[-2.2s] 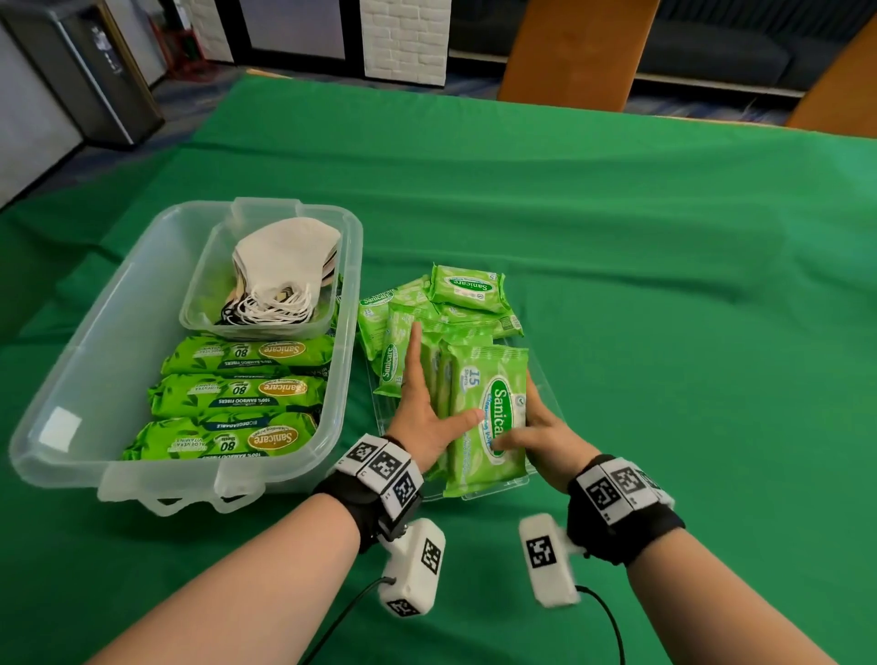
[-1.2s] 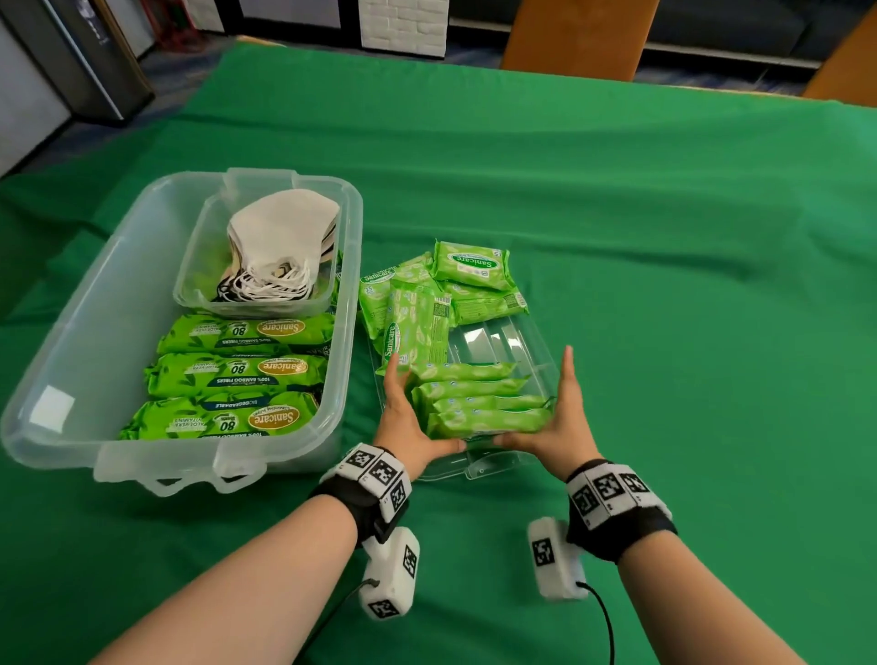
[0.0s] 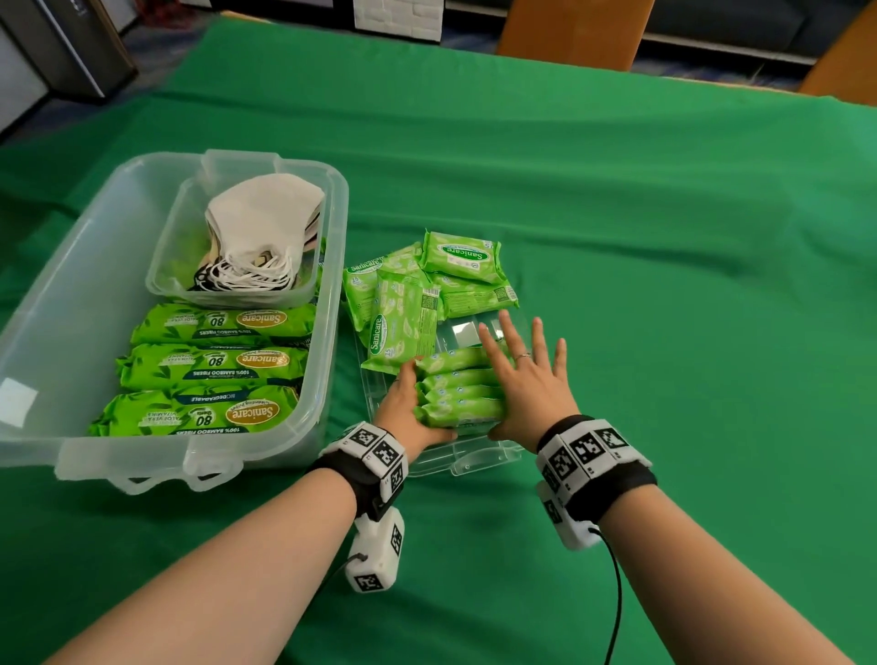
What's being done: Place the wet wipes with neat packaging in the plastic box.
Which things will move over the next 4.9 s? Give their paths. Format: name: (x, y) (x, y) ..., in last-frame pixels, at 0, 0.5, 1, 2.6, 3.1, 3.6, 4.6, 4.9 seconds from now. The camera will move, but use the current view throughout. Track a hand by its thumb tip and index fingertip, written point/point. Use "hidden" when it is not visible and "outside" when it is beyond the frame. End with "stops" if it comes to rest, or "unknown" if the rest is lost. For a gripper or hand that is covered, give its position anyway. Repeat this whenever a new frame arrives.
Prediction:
stack of four green wet wipe packs: (463, 388) (462, 388) (475, 361) hidden hidden hidden hidden hidden
left hand: (461, 433)/(422, 358) (469, 427)/(445, 352) (486, 386)/(451, 348) unknown
right hand: (490, 429)/(484, 318) (478, 406)/(475, 350) (463, 401)/(502, 329) unknown

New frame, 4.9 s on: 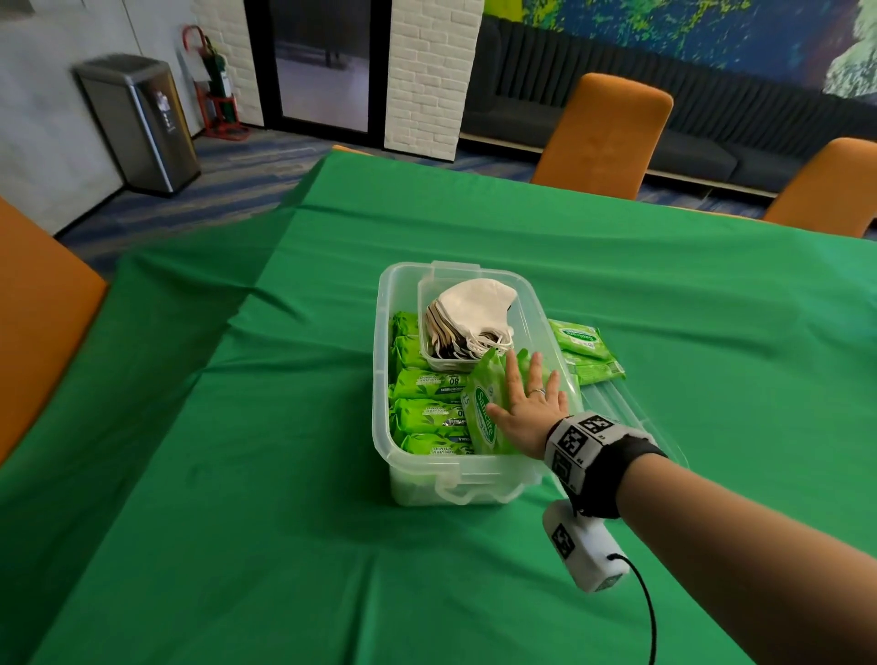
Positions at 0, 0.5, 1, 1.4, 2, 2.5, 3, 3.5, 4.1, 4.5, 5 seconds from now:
green wet wipe pack: (572, 386) (572, 386) (572, 386) (572, 386) (575, 386) (609, 389) (597, 396) (610, 412) hidden hidden hidden
green Sanicare wet wipe pack: (580, 339) (580, 339) (580, 339) (580, 339) (580, 339) (580, 339) (573, 336) (589, 347) (606, 430) (586, 428) (588, 426)

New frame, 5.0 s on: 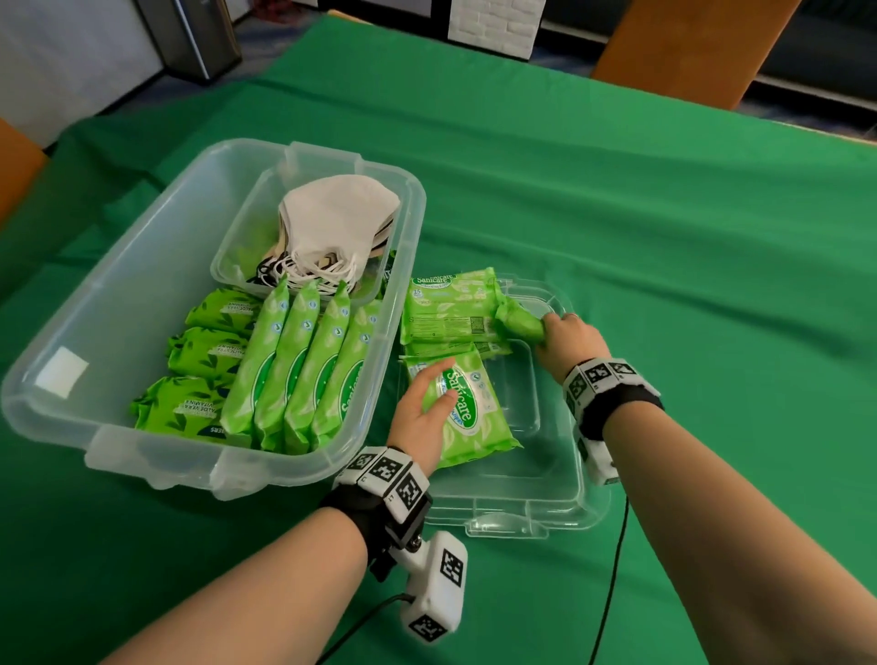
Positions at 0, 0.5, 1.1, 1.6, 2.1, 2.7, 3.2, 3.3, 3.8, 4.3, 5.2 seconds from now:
green Sanicare wet wipe pack: (463, 407) (457, 398) (471, 420) (472, 407) (441, 398) (404, 387) (411, 386) (412, 386) (423, 399) (420, 396) hidden
green Sanicare wet wipe pack: (521, 321) (523, 364) (548, 440) (544, 379) (491, 384) (463, 409) (476, 405) (474, 408) (460, 431) (477, 462) hidden
green Sanicare wet wipe pack: (449, 313) (449, 313) (449, 313) (449, 313) (449, 313) (442, 312) (557, 322) (539, 370) (519, 434) (534, 408) (486, 435)
left hand: (455, 390)/(459, 354) (494, 375)/(485, 364) (514, 426)/(495, 393) (491, 378)/(461, 345) (484, 392)/(444, 346) (449, 425)/(449, 370) (460, 416)/(468, 372) (461, 415)/(469, 374) (472, 423)/(476, 391) (463, 399)/(470, 394) (491, 454)/(466, 383)
right hand: (537, 338)/(549, 325) (531, 371)/(528, 356) (562, 379)/(565, 379) (567, 384)/(561, 376) (529, 427)/(529, 435) (473, 337)/(444, 281) (570, 338)/(553, 322) (557, 394)/(542, 371) (515, 440)/(535, 337) (563, 403)/(585, 409) (502, 455)/(522, 395)

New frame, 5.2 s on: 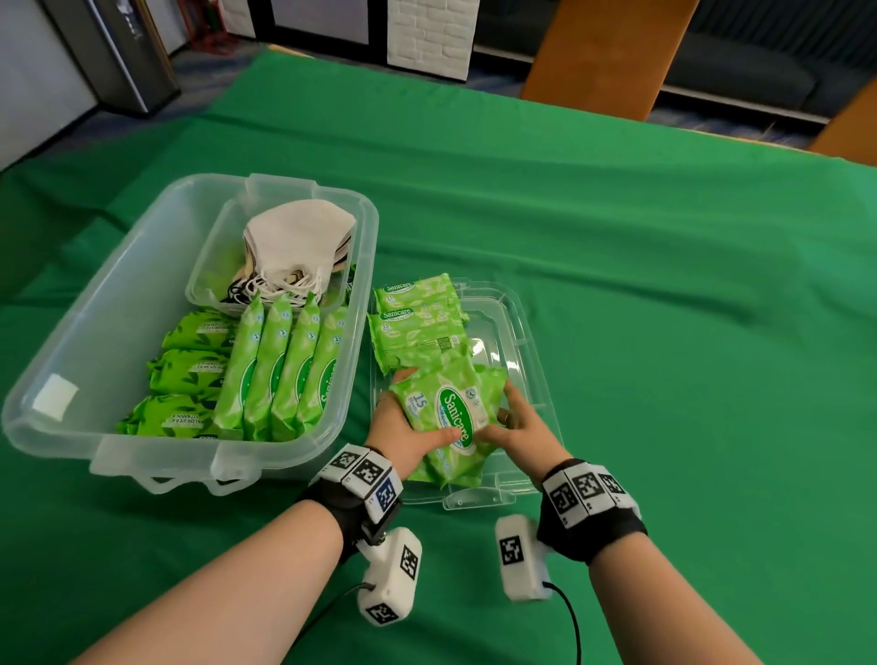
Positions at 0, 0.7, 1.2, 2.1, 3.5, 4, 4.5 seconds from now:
green wet wipe pack: hidden (450, 371) (450, 362) (488, 366) hidden hidden hidden
green Sanicare wet wipe pack: hidden (455, 392) (457, 386) (492, 386) hidden hidden hidden
green Sanicare wet wipe pack: hidden (467, 409) (462, 405) (496, 404) hidden hidden hidden
green Sanicare wet wipe pack: (449, 411) (475, 427) (467, 424) (497, 427) hidden hidden hidden
left hand: (458, 433)/(430, 373) (468, 453)/(441, 377) (469, 447)/(437, 375) (483, 452)/(472, 404) unknown
right hand: (469, 434)/(482, 381) (466, 455)/(487, 369) (458, 444)/(481, 351) (467, 467)/(486, 397) unknown

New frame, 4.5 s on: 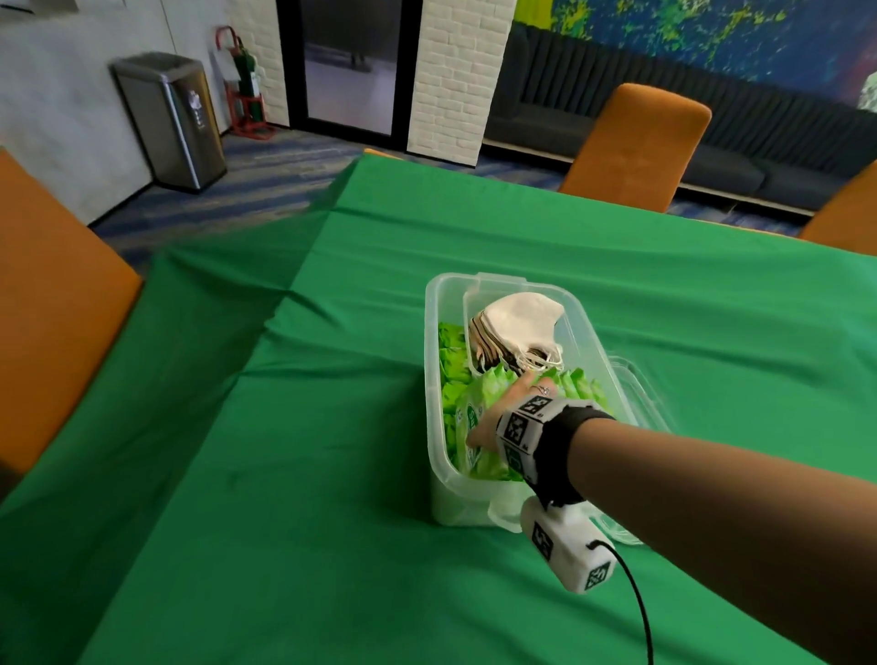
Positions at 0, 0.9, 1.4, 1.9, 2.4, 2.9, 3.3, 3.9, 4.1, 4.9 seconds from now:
pair of green wet wipe packs: (616, 383) (616, 383) (616, 383) (616, 383) (606, 377) (586, 380) (599, 379) (693, 383) (719, 381) (619, 352)

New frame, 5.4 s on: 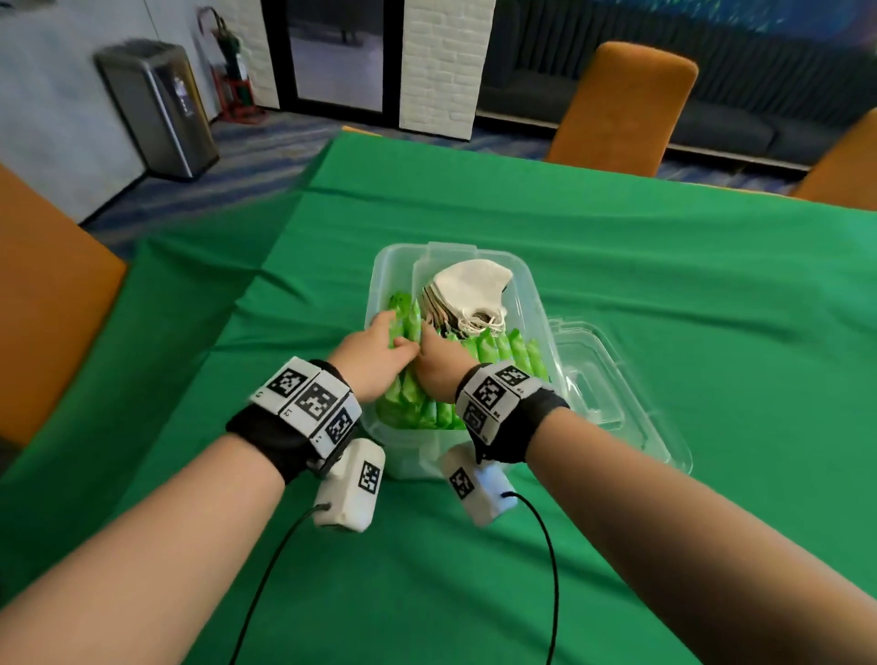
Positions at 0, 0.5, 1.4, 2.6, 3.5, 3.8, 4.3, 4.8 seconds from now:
pair of green wet wipe packs: (404, 350) (402, 358) (393, 383) (401, 366) (395, 352) stops
left hand: (417, 339)/(393, 309) (434, 384)/(424, 320) (413, 396)/(402, 343) (424, 398)/(421, 341) (432, 412)/(426, 363) (430, 415)/(426, 364) (499, 472)/(510, 381) (490, 471)/(517, 386)
right hand: (407, 351)/(418, 332) (472, 395)/(500, 341) (410, 374)/(417, 333) (425, 339)/(433, 340) (422, 332)/(428, 330) (503, 336)/(486, 313) (506, 360)/(499, 332) (499, 357)/(499, 340)

